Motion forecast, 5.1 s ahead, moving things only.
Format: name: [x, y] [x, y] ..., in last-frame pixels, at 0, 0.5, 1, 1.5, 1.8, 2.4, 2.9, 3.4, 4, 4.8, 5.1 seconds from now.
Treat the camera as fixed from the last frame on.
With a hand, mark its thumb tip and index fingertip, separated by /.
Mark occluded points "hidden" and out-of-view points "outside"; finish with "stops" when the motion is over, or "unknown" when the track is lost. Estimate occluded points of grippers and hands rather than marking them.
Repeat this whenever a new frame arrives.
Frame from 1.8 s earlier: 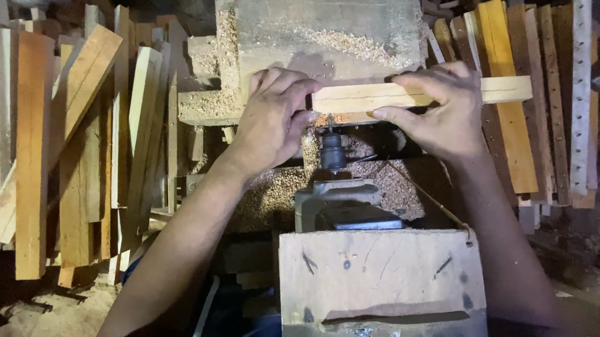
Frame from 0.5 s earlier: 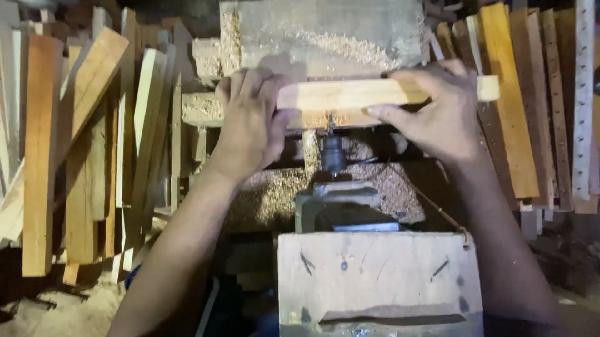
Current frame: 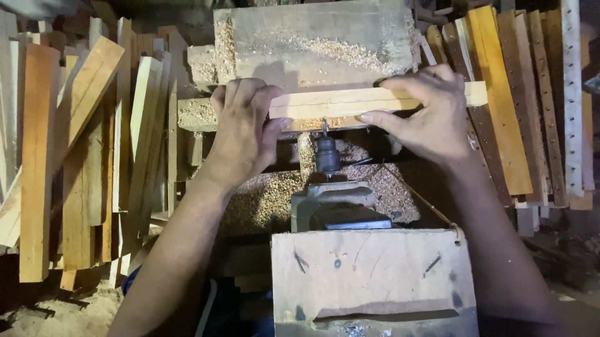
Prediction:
pale wooden strip: [376, 99] [360, 100] [359, 103] [344, 100] [342, 104] [325, 99] [324, 104] [307, 103] [288, 100] [278, 102] [264, 102]
left hand: [288, 118]/[281, 94] [300, 112]/[294, 89] [298, 124]/[294, 97] [281, 116]/[274, 92] [283, 119]/[275, 96] [303, 115]/[289, 85] [301, 120]/[289, 90] [283, 114]/[271, 93] [305, 114]/[294, 83] [290, 114]/[283, 89] [296, 115]/[290, 85]
right hand: [366, 115]/[382, 87] [350, 113]/[366, 85] [350, 122]/[368, 91] [369, 113]/[382, 83] [366, 116]/[380, 88] [349, 115]/[365, 84] [350, 119]/[365, 87] [360, 114]/[372, 85] [344, 112]/[356, 84] [353, 109]/[364, 77] [348, 112]/[354, 84]

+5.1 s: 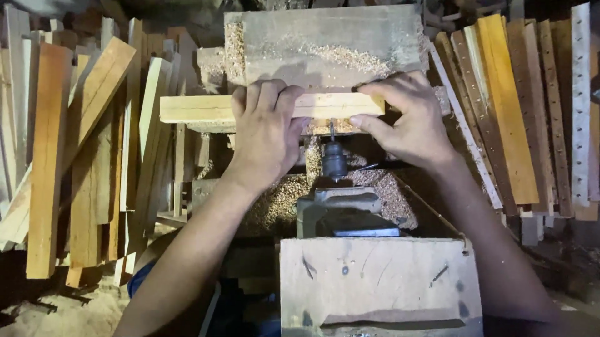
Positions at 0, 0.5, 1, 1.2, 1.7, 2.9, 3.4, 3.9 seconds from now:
pale wooden strip: [272, 107] [272, 113] [255, 114] [254, 115] [236, 112] [280, 98] [438, 69] [582, 104]
left hand: [303, 120]/[299, 91] [305, 128]/[297, 97] [305, 120]/[301, 96] [305, 124]/[303, 100] [305, 121]/[303, 93] [263, 118]/[256, 85] [380, 75]/[394, 36] [508, 132]/[507, 109]
right hand: [356, 119]/[362, 91] [355, 122]/[364, 95] [351, 121]/[355, 97] [352, 123]/[356, 99] [344, 117]/[343, 92] [382, 114]/[384, 86] [462, 134]/[487, 112] [545, 170]/[584, 153]

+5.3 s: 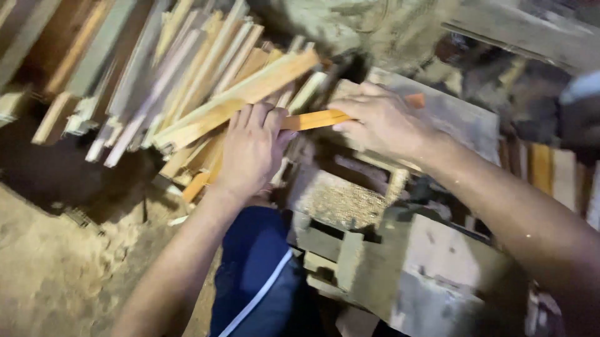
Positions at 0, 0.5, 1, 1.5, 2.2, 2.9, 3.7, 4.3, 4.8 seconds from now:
orange wooden strip: [328, 117] [454, 164] [486, 178] [488, 182] [474, 177] [466, 172] [457, 172] [445, 169] [437, 159]
left hand: [291, 138]/[282, 116] [392, 148]/[401, 138] [422, 158]/[428, 148] [424, 159]/[431, 150] [417, 157]/[418, 146] [407, 151]/[412, 141] [405, 148]/[412, 140] [412, 156]/[413, 145] [402, 151]/[409, 140]
right hand: [339, 131]/[334, 106] [478, 176]/[484, 159] [454, 173]/[472, 164] [456, 175]/[474, 167] [446, 167]/[465, 160] [452, 168]/[470, 159] [458, 173]/[475, 167] [448, 170]/[465, 164] [455, 170]/[472, 161]

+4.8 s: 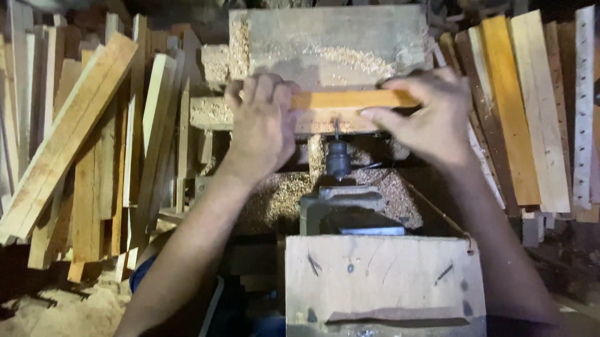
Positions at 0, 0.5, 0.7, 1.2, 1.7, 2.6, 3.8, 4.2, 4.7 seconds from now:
orange wooden strip: [358, 98] [355, 105] [354, 112] [337, 105] [336, 109] [317, 111] [281, 103] [278, 108] [266, 103]
left hand: [298, 115]/[297, 97] [310, 118]/[306, 102] [312, 122]/[306, 104] [310, 117]/[303, 96] [310, 121]/[303, 103] [306, 123]/[301, 103] [303, 118]/[302, 95] [311, 117]/[306, 101] [309, 116]/[306, 95]
right hand: [371, 113]/[386, 94] [371, 118]/[387, 101] [371, 123]/[391, 104] [369, 119]/[384, 98] [369, 124]/[385, 104] [366, 123]/[381, 102] [360, 115]/[369, 93] [356, 121]/[368, 102] [356, 116]/[365, 95]

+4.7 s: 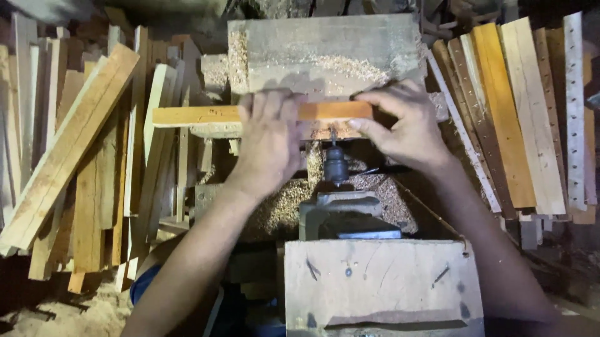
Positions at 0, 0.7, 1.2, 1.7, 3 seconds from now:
orange wooden strip: [263, 113] [255, 118] [240, 118] [239, 123] [373, 73]
left hand: [305, 125]/[302, 104] [305, 127]/[300, 111] [307, 123]/[303, 107] [307, 129]/[304, 114] [271, 114]/[264, 87]
right hand: [351, 124]/[358, 103] [350, 129]/[359, 108] [350, 124]/[350, 106] [346, 130]/[348, 111] [474, 55]/[469, 49]

